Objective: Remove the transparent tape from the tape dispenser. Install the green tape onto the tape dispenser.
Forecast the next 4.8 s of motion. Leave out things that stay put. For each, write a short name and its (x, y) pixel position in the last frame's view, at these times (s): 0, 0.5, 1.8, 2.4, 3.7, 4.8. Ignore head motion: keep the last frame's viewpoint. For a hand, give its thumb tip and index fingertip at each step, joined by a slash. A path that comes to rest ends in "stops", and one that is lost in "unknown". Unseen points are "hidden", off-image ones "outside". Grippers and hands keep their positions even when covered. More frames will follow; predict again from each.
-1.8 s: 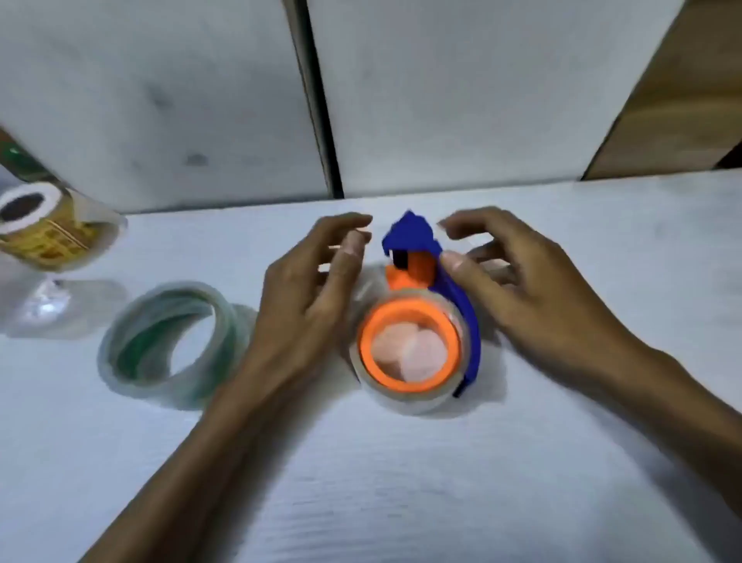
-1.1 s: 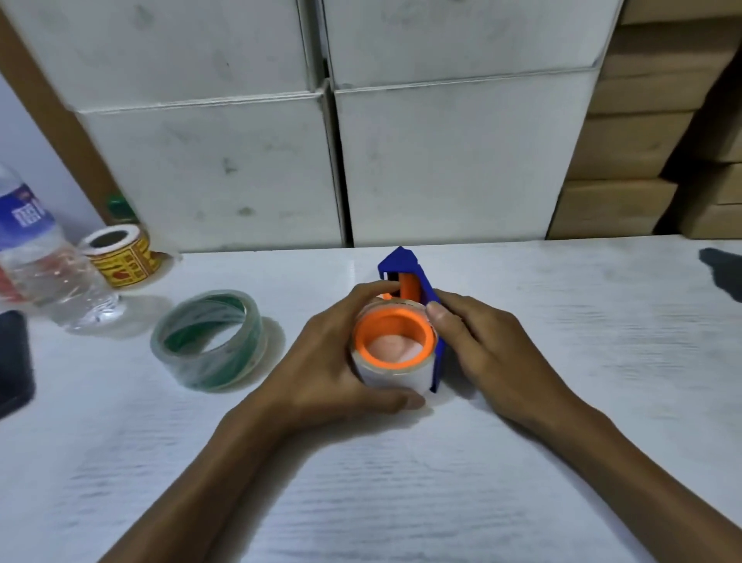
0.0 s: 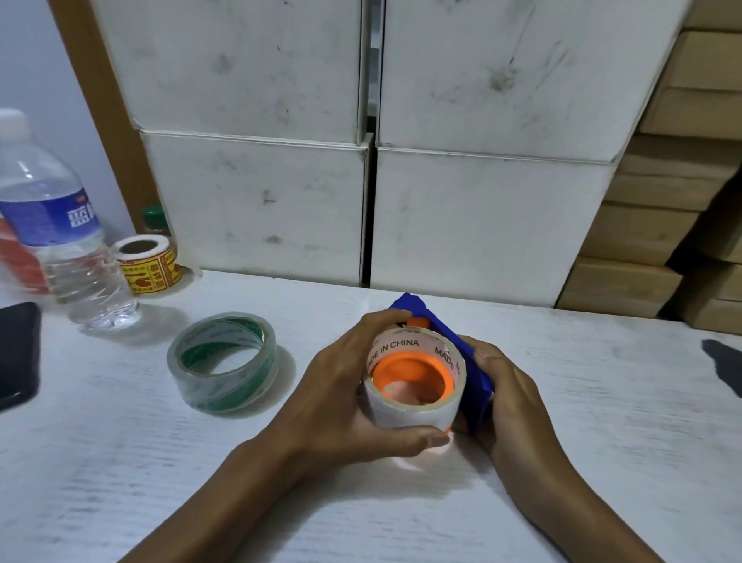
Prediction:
blue and orange tape dispenser: (438, 346) (440, 344) (493, 332) (486, 336) (482, 335) (454, 328)
transparent tape roll: (414, 381) (418, 382) (383, 348) (396, 366) stops
green tape roll: (224, 361) (224, 361) (224, 361) (224, 361) (239, 342) (416, 362)
left hand: (442, 437)/(427, 313) (442, 441)/(426, 316) (410, 395)/(374, 295) (380, 357)/(350, 266) (273, 364)/(257, 288) (449, 445)/(429, 290)
right hand: (478, 351)/(441, 342) (478, 352)/(442, 343) (542, 338)/(509, 325) (537, 336)/(502, 321) (534, 338)/(508, 320) (507, 350)/(502, 303)

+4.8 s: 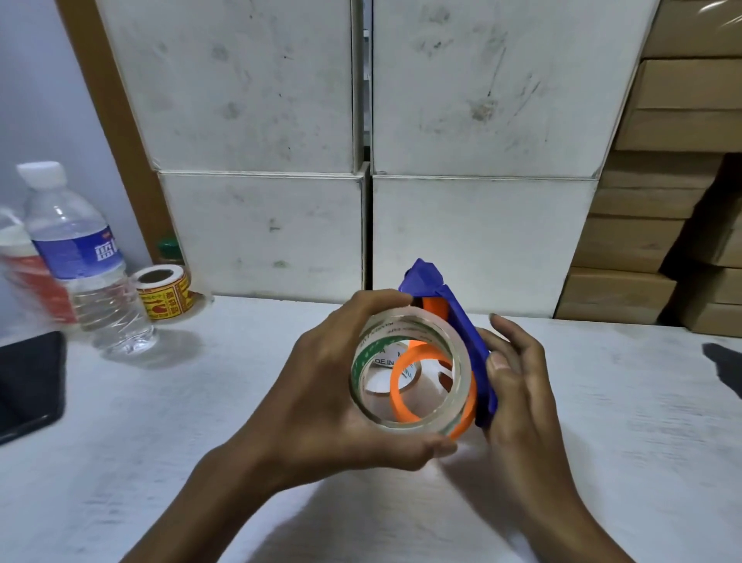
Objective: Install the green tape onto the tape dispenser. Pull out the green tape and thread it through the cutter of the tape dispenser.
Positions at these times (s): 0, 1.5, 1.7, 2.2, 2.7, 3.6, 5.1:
blue and orange tape dispenser: (446, 339) (427, 357) (426, 356) (422, 368) (421, 371) (451, 337) (432, 371)
green tape roll: (410, 371) (432, 427) (430, 432) (423, 449) (427, 451) (451, 401) (426, 447)
left hand: (443, 447)/(419, 305) (388, 355)/(420, 353) (387, 357)/(415, 356) (399, 372)/(413, 370) (396, 369)/(409, 366) (391, 358)/(400, 352) (386, 358)/(385, 376)
right hand: (496, 357)/(489, 314) (491, 364)/(469, 325) (474, 371)/(459, 328) (466, 373)/(417, 363) (464, 368)/(423, 359) (506, 340)/(454, 362) (459, 373)/(423, 380)

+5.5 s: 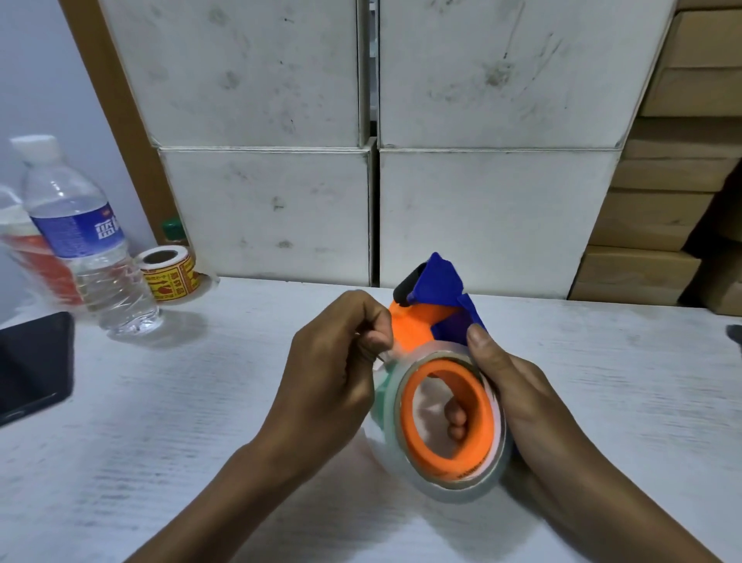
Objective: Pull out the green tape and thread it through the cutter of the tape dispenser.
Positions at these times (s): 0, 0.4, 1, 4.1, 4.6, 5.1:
blue and orange tape dispenser: (446, 342) (459, 329) (452, 336) hidden hidden hidden
green tape roll: (442, 420) (440, 403) (441, 415) hidden hidden hidden
left hand: (366, 333)/(380, 343) (330, 320)/(355, 323) (305, 273)/(314, 288) unknown
right hand: (463, 323)/(437, 390) (475, 330)/(444, 372) (458, 344)/(455, 394) unknown

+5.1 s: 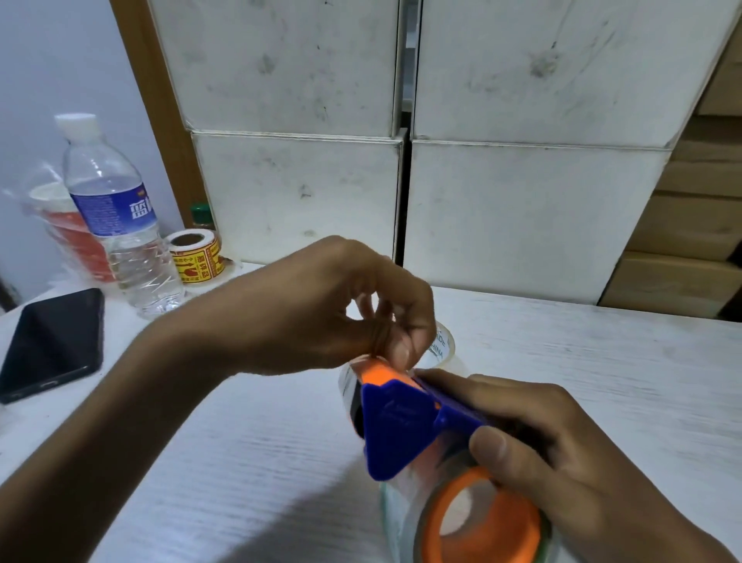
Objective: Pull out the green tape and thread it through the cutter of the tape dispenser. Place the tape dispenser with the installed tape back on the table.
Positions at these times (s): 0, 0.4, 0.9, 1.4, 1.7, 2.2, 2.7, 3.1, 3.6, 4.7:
blue and orange tape dispenser: hidden (449, 446) (468, 392) (465, 391) (463, 373) (510, 327) (493, 319) (539, 318) (519, 339) (498, 354)
transparent tape roll: (437, 348) (437, 348) (437, 348) (437, 348) (437, 348) (437, 348) (437, 348) (437, 348) (379, 357) (384, 360)
green tape roll: hidden (485, 532) (488, 467) (483, 465) (478, 457) (481, 389) (455, 382) (504, 354) (491, 379) (471, 390)

